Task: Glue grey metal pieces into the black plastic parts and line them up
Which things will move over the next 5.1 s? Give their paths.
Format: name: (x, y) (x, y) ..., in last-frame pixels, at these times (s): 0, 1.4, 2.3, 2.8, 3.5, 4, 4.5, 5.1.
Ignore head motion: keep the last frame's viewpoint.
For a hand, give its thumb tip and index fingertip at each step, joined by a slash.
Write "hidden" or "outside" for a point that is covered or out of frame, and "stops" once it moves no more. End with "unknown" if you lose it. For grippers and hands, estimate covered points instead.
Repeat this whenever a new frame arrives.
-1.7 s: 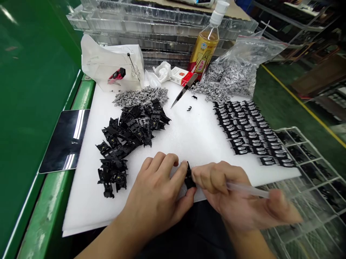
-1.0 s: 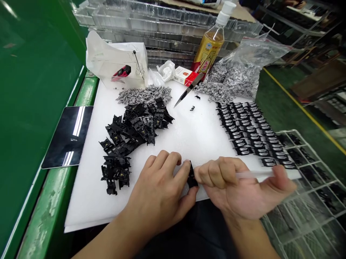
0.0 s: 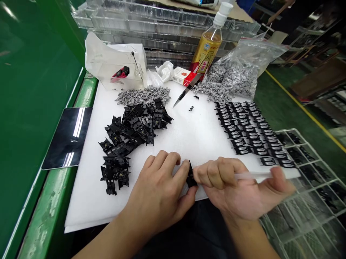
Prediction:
clear glue syringe: (232, 176) (237, 179) (235, 182) (237, 182) (185, 134) stops
small grey metal piece: hidden hidden hidden hidden hidden hidden (198, 156) (198, 163)
left hand: (192, 185)/(190, 166) (193, 186)/(190, 166) (193, 185)/(191, 166) (193, 186)/(190, 165) (188, 190)/(185, 171) (188, 190)/(181, 173) (189, 188)/(186, 169) (188, 187)/(189, 170)
right hand: (296, 169)/(239, 187) (298, 174)/(241, 190) (297, 182)/(241, 194) (315, 182)/(247, 195) (186, 84)/(187, 84) (172, 97)/(172, 90) (207, 158)/(197, 160) (203, 163)/(204, 168)

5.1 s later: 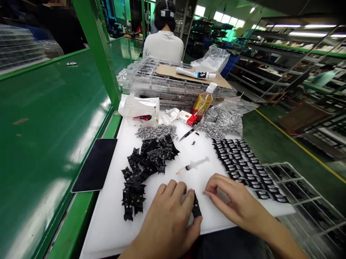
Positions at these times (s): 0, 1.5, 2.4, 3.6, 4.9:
small grey metal piece: (204, 193) (197, 205) (196, 204) (197, 205) hidden
small grey metal piece: hidden hidden (205, 134) (197, 174) (195, 203)
right hand: (209, 193)/(209, 198) (203, 203)/(198, 212) (204, 134)/(206, 130) (201, 173)/(197, 175) (201, 207)/(196, 213)

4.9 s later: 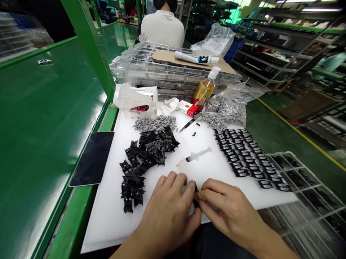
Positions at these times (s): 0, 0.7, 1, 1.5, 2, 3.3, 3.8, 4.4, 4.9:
clear glue syringe: (194, 156) (194, 156) (194, 156) (194, 156) (194, 156) (194, 156) (194, 156) (194, 156) (231, 162)
black plastic part: (196, 196) (196, 192) (195, 191) (196, 192) (195, 191) (247, 184) (245, 180) (251, 185) (251, 185)
small grey metal piece: hidden (199, 193) (198, 192) (199, 192) (199, 193) (254, 187) hidden hidden hidden
small grey metal piece: (196, 194) (198, 188) (198, 188) (198, 189) (197, 188) (253, 184) hidden hidden hidden
left hand: (195, 205)/(197, 192) (194, 197)/(200, 196) (192, 198)/(200, 196) (194, 198)/(201, 196) (192, 197)/(200, 199) unknown
right hand: (202, 198)/(197, 204) (211, 194)/(201, 186) (214, 196)/(199, 187) (210, 194)/(198, 186) (214, 200)/(201, 192) (263, 191)/(260, 182) (269, 187)/(256, 180) (223, 191)/(223, 171) (216, 163)/(216, 159)

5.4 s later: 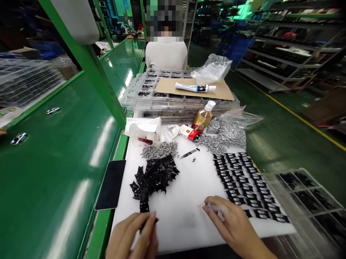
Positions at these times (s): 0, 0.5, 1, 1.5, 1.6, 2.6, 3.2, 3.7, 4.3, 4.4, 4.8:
clear glue syringe: (216, 208) (234, 207) (224, 201) (235, 199) (226, 190) (200, 197) (201, 198) stops
black plastic part: (149, 222) (180, 205) (174, 202) (179, 204) stops
left hand: (149, 224)/(157, 215) (178, 210)/(180, 202) (169, 209)/(174, 195) (183, 213)/(176, 195) (183, 211)/(176, 195) (182, 210)/(178, 196) stops
right hand: (210, 210)/(207, 207) (223, 204)/(219, 201) (216, 203)/(213, 201) (229, 196)/(223, 196) (223, 191)/(219, 193) (220, 189)/(205, 206) (219, 190)/(206, 207) (221, 190)/(207, 207) (223, 190)/(208, 207) (223, 191)/(208, 208) (221, 193)/(206, 210)

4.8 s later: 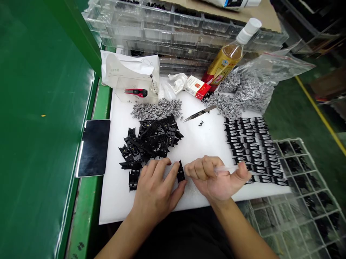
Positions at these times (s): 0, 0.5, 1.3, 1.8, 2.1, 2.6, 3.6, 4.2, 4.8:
right hand: (245, 163)/(216, 180) (250, 160)/(219, 177) (250, 169)/(218, 181) (263, 176)/(219, 183) (256, 158)/(219, 178) (242, 164)/(214, 182) (242, 166)/(214, 183) stops

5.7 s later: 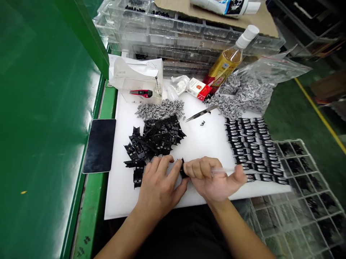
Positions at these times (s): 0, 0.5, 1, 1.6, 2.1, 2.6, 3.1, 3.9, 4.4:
clear glue syringe: (211, 170) (213, 170) (217, 170) (224, 169) (198, 152) stops
small grey metal piece: hidden hidden hidden hidden hidden (180, 112) (202, 166) (197, 166) (185, 170)
left hand: (184, 176)/(182, 161) (185, 176)/(181, 161) (185, 177)/(181, 162) (184, 177)/(181, 162) (180, 176)/(180, 161) (179, 176)/(179, 162) (176, 173)/(176, 161) (179, 176)/(180, 161) (180, 176)/(182, 161)

